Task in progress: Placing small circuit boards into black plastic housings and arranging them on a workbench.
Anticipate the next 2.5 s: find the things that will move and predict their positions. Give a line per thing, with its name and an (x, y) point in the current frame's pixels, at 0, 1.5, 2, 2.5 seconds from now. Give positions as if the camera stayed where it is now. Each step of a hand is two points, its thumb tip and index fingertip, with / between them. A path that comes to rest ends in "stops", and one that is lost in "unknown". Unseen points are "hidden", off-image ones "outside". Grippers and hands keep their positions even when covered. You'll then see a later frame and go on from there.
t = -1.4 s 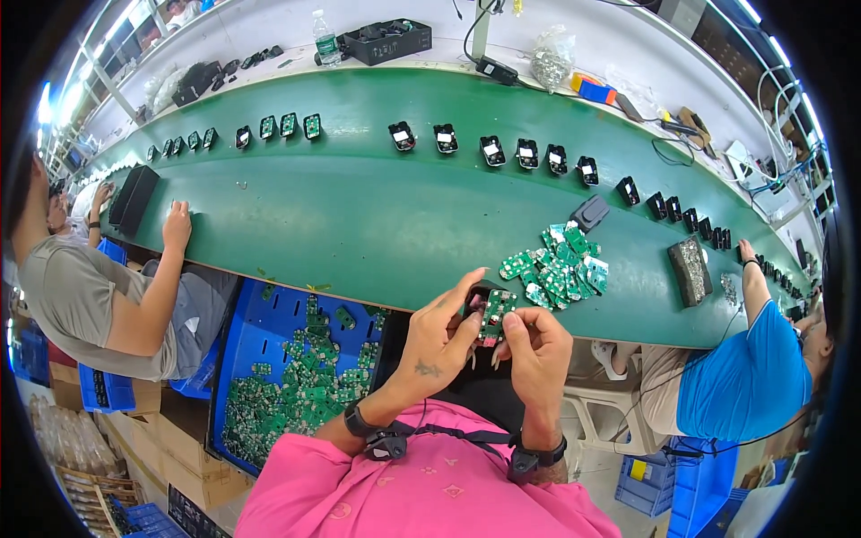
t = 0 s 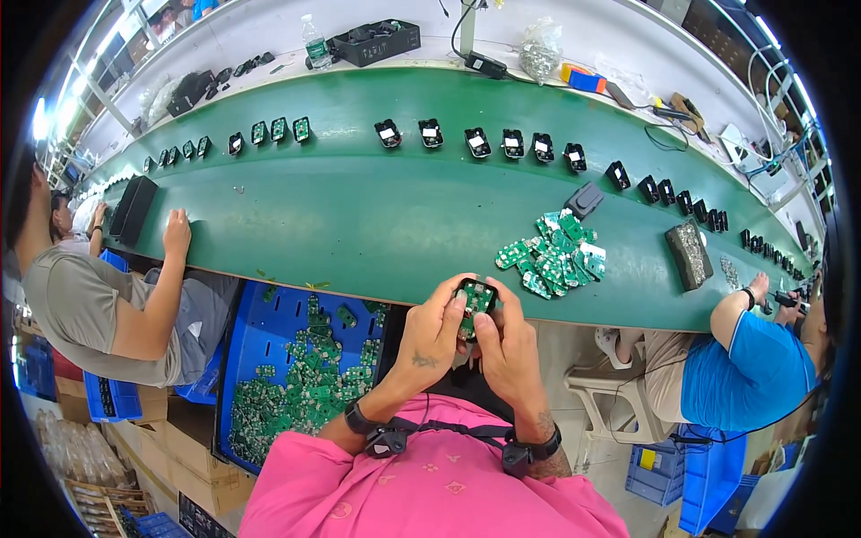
small green circuit board: (475, 307) (483, 281) (478, 269) (421, 235)
black plastic housing: (476, 301) (482, 283) (478, 269) (421, 235)
left hand: (463, 298)/(469, 278) (467, 270)/(484, 263) (468, 286)/(474, 250) (419, 256)/(412, 213)
right hand: (484, 314)/(490, 282) (498, 268)/(487, 277) (468, 286)/(477, 257) (413, 268)/(423, 221)

